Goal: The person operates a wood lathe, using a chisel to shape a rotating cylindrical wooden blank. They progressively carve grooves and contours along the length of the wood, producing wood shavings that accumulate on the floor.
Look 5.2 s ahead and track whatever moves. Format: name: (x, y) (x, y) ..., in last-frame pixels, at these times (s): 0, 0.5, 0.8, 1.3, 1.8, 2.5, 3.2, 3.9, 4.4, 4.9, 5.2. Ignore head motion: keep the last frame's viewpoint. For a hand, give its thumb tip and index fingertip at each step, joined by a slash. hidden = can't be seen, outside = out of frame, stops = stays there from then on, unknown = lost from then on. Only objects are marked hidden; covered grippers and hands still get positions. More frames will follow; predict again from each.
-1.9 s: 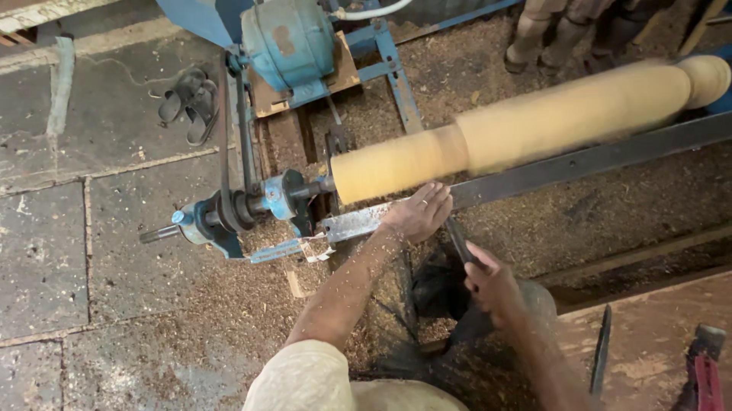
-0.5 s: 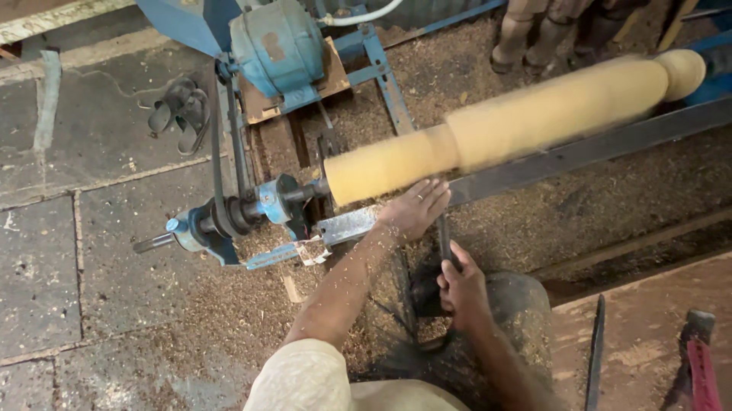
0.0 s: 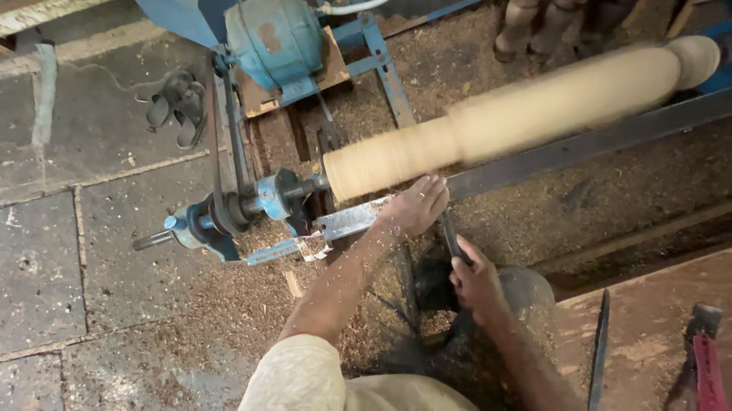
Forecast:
metal turning chisel: (453, 242) (464, 231) (450, 238) (443, 243) (448, 241) (437, 247) (451, 236) (437, 244) (430, 240) (444, 241) (458, 238)
left hand: (437, 214)/(446, 190) (439, 210)/(444, 187) (436, 213)/(448, 188) (429, 214)/(446, 190) (423, 219)/(429, 195) (422, 218)/(432, 194) (421, 215)/(425, 191) (422, 219)/(434, 194) (425, 211)/(444, 190) (421, 221)/(436, 200) (429, 220)/(437, 200)
right hand: (452, 259)/(453, 236) (476, 255)/(474, 233) (452, 262)/(456, 241) (438, 262)/(443, 241) (457, 264)/(454, 238) (435, 266)/(439, 244) (464, 259)/(459, 234) (437, 268)/(439, 245) (426, 261)/(435, 241) (449, 267)/(449, 243) (468, 257)/(462, 233)

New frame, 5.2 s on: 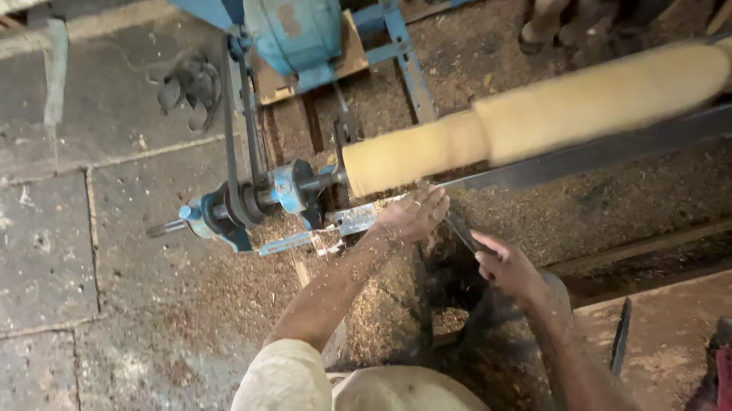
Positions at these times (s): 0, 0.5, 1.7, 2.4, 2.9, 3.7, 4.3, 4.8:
metal turning chisel: (467, 237) (453, 243) (443, 242) (435, 253) (427, 251) (422, 254) (417, 252) (433, 248)
left hand: (437, 219)/(444, 199) (437, 215)/(453, 196) (415, 226)/(421, 201) (410, 228)/(425, 204) (405, 227)/(418, 203) (401, 231)/(418, 207) (404, 223)/(422, 200) (410, 229)/(411, 203)
right hand: (477, 258)/(471, 232) (452, 264)/(454, 243) (455, 266)/(452, 239) (434, 273)/(435, 250) (426, 272)/(428, 249) (423, 278)/(426, 255) (412, 271)/(422, 250) (442, 272)/(437, 247)

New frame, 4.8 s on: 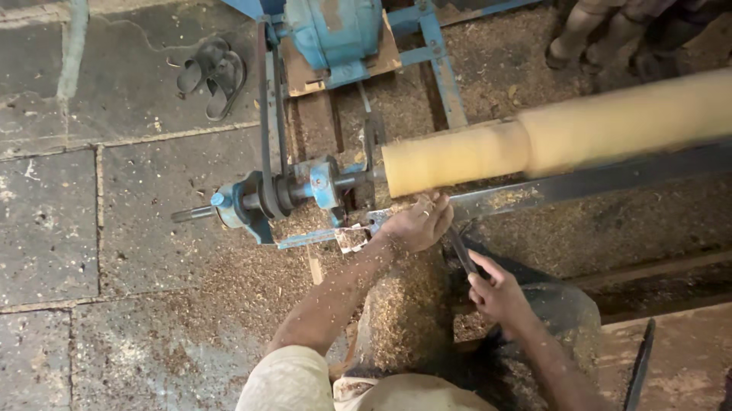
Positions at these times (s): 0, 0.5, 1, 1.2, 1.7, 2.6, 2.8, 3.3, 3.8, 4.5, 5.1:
metal turning chisel: (462, 252) (470, 245) (451, 245) (453, 246) (477, 241) (438, 256) (447, 254) (435, 255) (433, 250) (432, 251) (427, 251)
left hand: (441, 231)/(445, 204) (444, 219)/(450, 198) (444, 215)/(465, 193) (444, 215)/(465, 194) (448, 205)/(453, 195) (423, 224)/(435, 203) (420, 228)/(432, 203) (418, 226)/(432, 204) (421, 221)/(439, 197) (420, 220)/(436, 198) (409, 218)/(423, 201)
right hand: (469, 277)/(465, 251) (482, 266)/(475, 244) (447, 263)/(453, 244) (449, 264)/(454, 244) (484, 260)/(477, 235) (438, 278)/(442, 257) (454, 275)/(453, 250) (434, 277)/(437, 254) (429, 272)/(437, 249) (433, 274)/(438, 252) (424, 273)/(430, 250)

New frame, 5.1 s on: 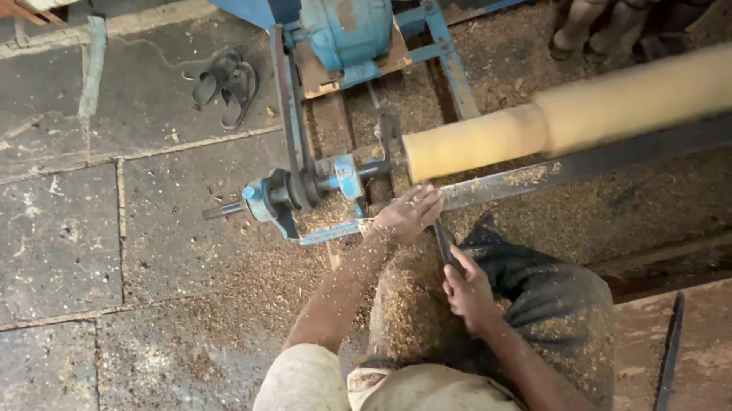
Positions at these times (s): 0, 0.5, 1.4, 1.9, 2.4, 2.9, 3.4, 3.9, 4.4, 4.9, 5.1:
metal turning chisel: (446, 248) (452, 242) (441, 248) (453, 241) (530, 235) (453, 249) (452, 245) (463, 243) (456, 245) (464, 240) (468, 235)
left hand: (426, 217)/(439, 198) (429, 217)/(434, 200) (428, 216)/(437, 200) (428, 212)/(434, 196) (350, 287)/(347, 268) (400, 250)/(408, 229) (437, 221)/(446, 202) (437, 217)/(438, 201) (440, 219)/(458, 199) (439, 204)/(446, 191) (441, 216)/(446, 198)
right hand: (445, 269)/(449, 247) (466, 264)/(462, 242) (441, 270)/(445, 250) (464, 261)/(459, 240) (518, 269)/(531, 250) (457, 274)/(456, 253) (454, 275)/(457, 249) (475, 265)/(469, 240) (454, 269)/(458, 246) (474, 264)/(470, 239) (480, 260)/(474, 235)

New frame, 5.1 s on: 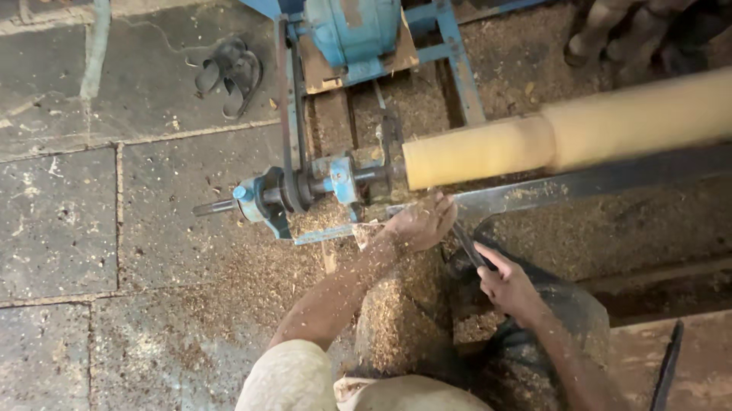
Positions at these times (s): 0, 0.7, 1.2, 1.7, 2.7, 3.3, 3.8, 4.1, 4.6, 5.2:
metal turning chisel: (469, 248) (461, 253) (471, 249) (482, 246) (428, 275) (436, 262) (441, 256) stops
left hand: (444, 227)/(450, 209) (448, 224)/(468, 205) (455, 222)/(463, 204) (450, 206)/(446, 196) (347, 294)/(341, 276) (430, 225)/(435, 211) (428, 225)/(437, 210) (422, 226)/(436, 209) (418, 225)/(435, 207) (418, 232)/(429, 208)
right hand: (479, 275)/(475, 249) (457, 278)/(463, 256) (478, 276)/(474, 251) (491, 266)/(481, 242) (432, 295)/(433, 269) (432, 281)/(437, 253) (440, 277)/(443, 251) (442, 275)/(444, 249) stops

